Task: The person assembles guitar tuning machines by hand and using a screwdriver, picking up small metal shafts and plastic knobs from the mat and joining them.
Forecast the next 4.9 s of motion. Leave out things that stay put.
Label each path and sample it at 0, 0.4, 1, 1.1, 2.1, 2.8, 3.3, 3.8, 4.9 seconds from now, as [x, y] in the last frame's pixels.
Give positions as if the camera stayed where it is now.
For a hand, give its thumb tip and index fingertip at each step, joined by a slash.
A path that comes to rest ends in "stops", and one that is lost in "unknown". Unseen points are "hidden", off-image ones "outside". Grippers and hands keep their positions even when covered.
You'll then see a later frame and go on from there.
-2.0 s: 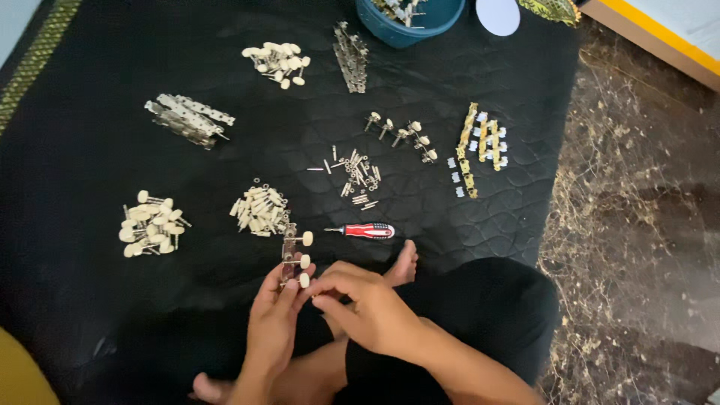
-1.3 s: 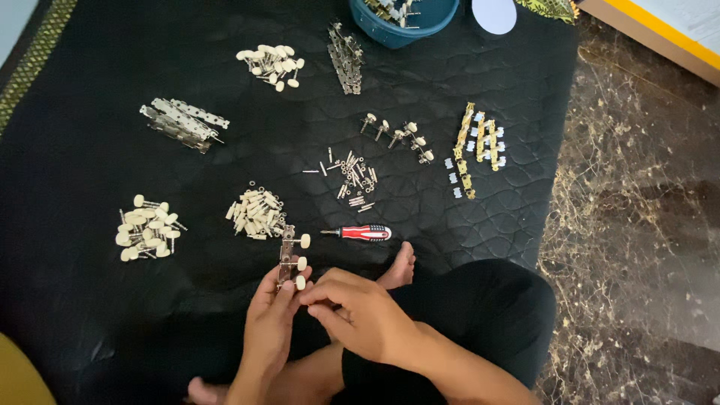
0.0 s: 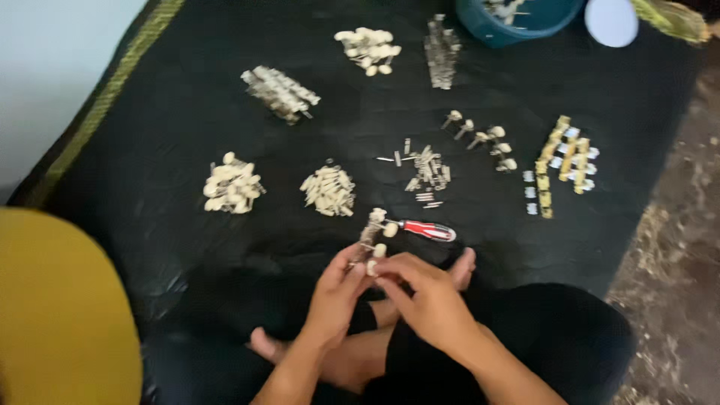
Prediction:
three-knob metal tuning machine strip: [370, 240] [374, 244] [380, 246] [382, 247] [389, 287] [383, 281] [403, 223] [404, 205] [399, 201]
left hand: [363, 266]/[367, 246] [366, 274]/[375, 248] [366, 276]/[375, 252] [365, 277]/[374, 253] [373, 297]/[388, 281] [378, 282]/[382, 275] [401, 232]/[404, 222] [386, 224]/[395, 220] [385, 218]/[389, 215]
right hand: [379, 282]/[370, 273] [377, 273]/[365, 270] [374, 275]/[363, 267] [379, 273]/[365, 265] [377, 298]/[371, 286] [383, 276]/[383, 278] [408, 217]/[404, 215] [398, 214]/[394, 205] [389, 225]/[393, 212]

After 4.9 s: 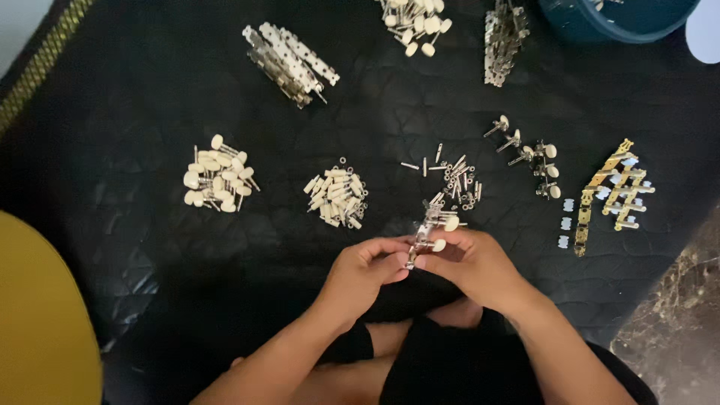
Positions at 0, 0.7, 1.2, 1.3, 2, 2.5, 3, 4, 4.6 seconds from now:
three-knob metal tuning machine strip: [424, 234] [427, 238] [431, 238] [431, 238] [426, 231] [426, 228] [432, 233] [437, 251] [427, 267]
left hand: [405, 254]/[410, 248] [403, 261]/[409, 251] [411, 274]/[413, 249] [412, 274]/[415, 249] [409, 270]/[409, 249] [407, 274]/[410, 254] [411, 276]/[413, 258] [412, 279]/[418, 261] [412, 272]/[417, 264]
right hand: [410, 266]/[414, 246] [412, 268]/[423, 250] [407, 266]/[420, 247] [406, 267]/[418, 248] [430, 267]/[464, 229] [420, 289]/[409, 264] [414, 275]/[411, 262] [428, 273]/[418, 265] [429, 273]/[424, 266]

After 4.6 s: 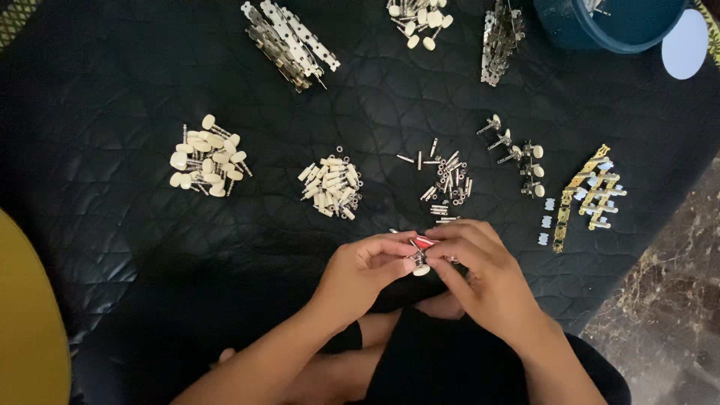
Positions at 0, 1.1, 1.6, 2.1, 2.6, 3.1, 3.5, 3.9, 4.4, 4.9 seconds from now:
three-knob metal tuning machine strip: [428, 258] [415, 208] [416, 235] [411, 242] [405, 245] [402, 248] [417, 253] [411, 251] [419, 253] [419, 258]
left hand: [411, 263]/[416, 255] [379, 226]/[380, 214] [394, 239]/[400, 234] [394, 243]/[399, 231] [394, 247]/[397, 231] [394, 248]/[400, 234] [394, 249]/[402, 234] [392, 248]/[402, 234] [396, 254]/[408, 241] [403, 258]/[410, 244]
right hand: [432, 264]/[427, 257] [401, 257]/[404, 257] [436, 250]/[423, 249] [424, 242]/[417, 245] [414, 251]/[408, 249] [406, 250]/[398, 251] [404, 253]/[403, 250] [405, 254]/[403, 251] [404, 256]/[405, 238] [415, 260]/[408, 244]

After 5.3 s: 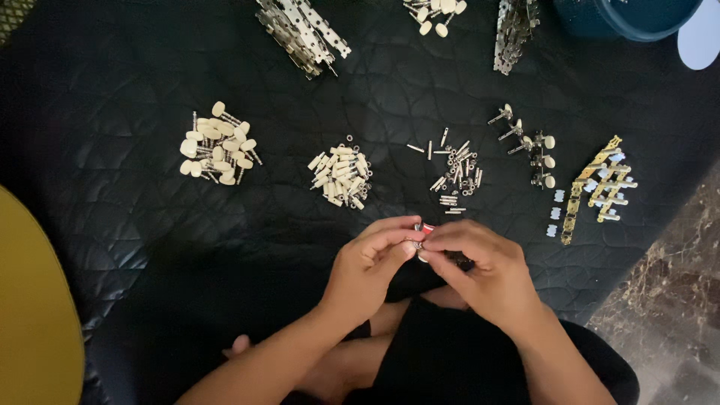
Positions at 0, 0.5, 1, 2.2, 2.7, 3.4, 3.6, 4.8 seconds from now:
three-knob metal tuning machine strip: [433, 251] [433, 252] [412, 247] [407, 250] [402, 246] [400, 249] [415, 254] [428, 251]
left hand: [415, 247]/[423, 236] [405, 248]/[423, 239] [400, 241]/[411, 232] [401, 244]/[411, 231] [396, 239]/[406, 229] [397, 242]/[403, 230] [395, 243]/[407, 236] [399, 242]/[414, 235]
right hand: [423, 255]/[423, 248] [421, 255]/[421, 251] [417, 255]/[415, 244] [421, 254]/[413, 245] [413, 256]/[409, 243] [410, 256]/[408, 244] [407, 256]/[408, 248] [412, 256]/[413, 236]

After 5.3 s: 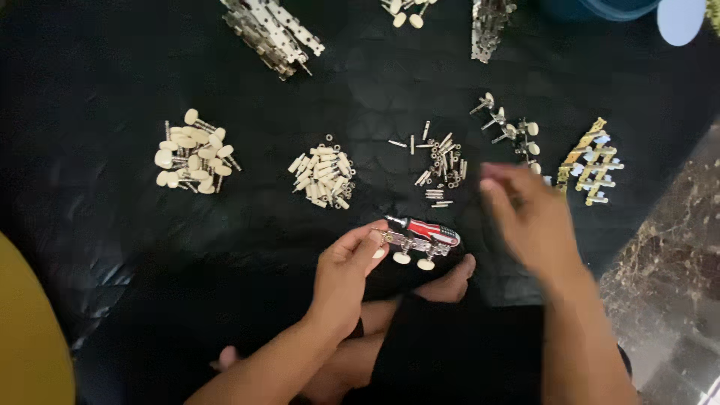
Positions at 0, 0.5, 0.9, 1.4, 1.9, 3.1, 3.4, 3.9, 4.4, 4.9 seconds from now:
three-knob metal tuning machine strip: [414, 243] [380, 208] [375, 200] [383, 206] [381, 216] [387, 225] [394, 229] stops
tiny metal screw: hidden hidden hidden [439, 162] [381, 206] [369, 215] [371, 220] [374, 221] stops
left hand: [375, 234]/[386, 226] [344, 209]/[349, 198] [338, 201]/[342, 188] [345, 204]/[350, 193] [358, 211]/[366, 203] [363, 215]/[369, 205] [366, 217]/[371, 207] [367, 220]/[373, 211] stops
right hand: [487, 185]/[485, 169] [467, 189]/[466, 183] [435, 184]/[437, 180] [443, 174]/[440, 165] [388, 221]/[377, 222] [380, 223]/[377, 226] [382, 227]/[378, 228] stops

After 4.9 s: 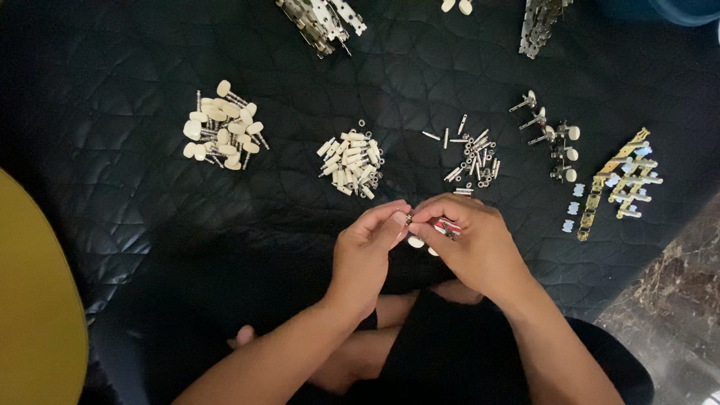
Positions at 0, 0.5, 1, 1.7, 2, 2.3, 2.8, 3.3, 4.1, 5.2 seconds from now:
three-knob metal tuning machine strip: [425, 226] [426, 225] [426, 226] [425, 226] [426, 227] [425, 228] [424, 224] [418, 216] [411, 206] [414, 211]
stars-and-stripes screwdriver: [447, 226] [447, 226] [447, 226] [447, 226] [447, 226] [447, 226] [447, 226] [448, 232] [443, 245] [435, 251]
left hand: [402, 217]/[407, 208] [401, 214]/[406, 206] [401, 214]/[406, 203] [400, 213]/[406, 203] [401, 216]/[405, 206] [401, 217]/[405, 207] [396, 215]/[402, 205] [381, 205]/[387, 194] [375, 195]/[385, 188] [383, 202]/[390, 191]
right hand: [413, 226]/[414, 224] [411, 228]/[412, 222] [410, 227]/[410, 224] [411, 226]/[411, 223] [414, 227]/[413, 223] [412, 229]/[413, 224] [421, 219]/[420, 215] [462, 239]/[458, 224] [460, 267]/[458, 244] [435, 274]/[443, 236]

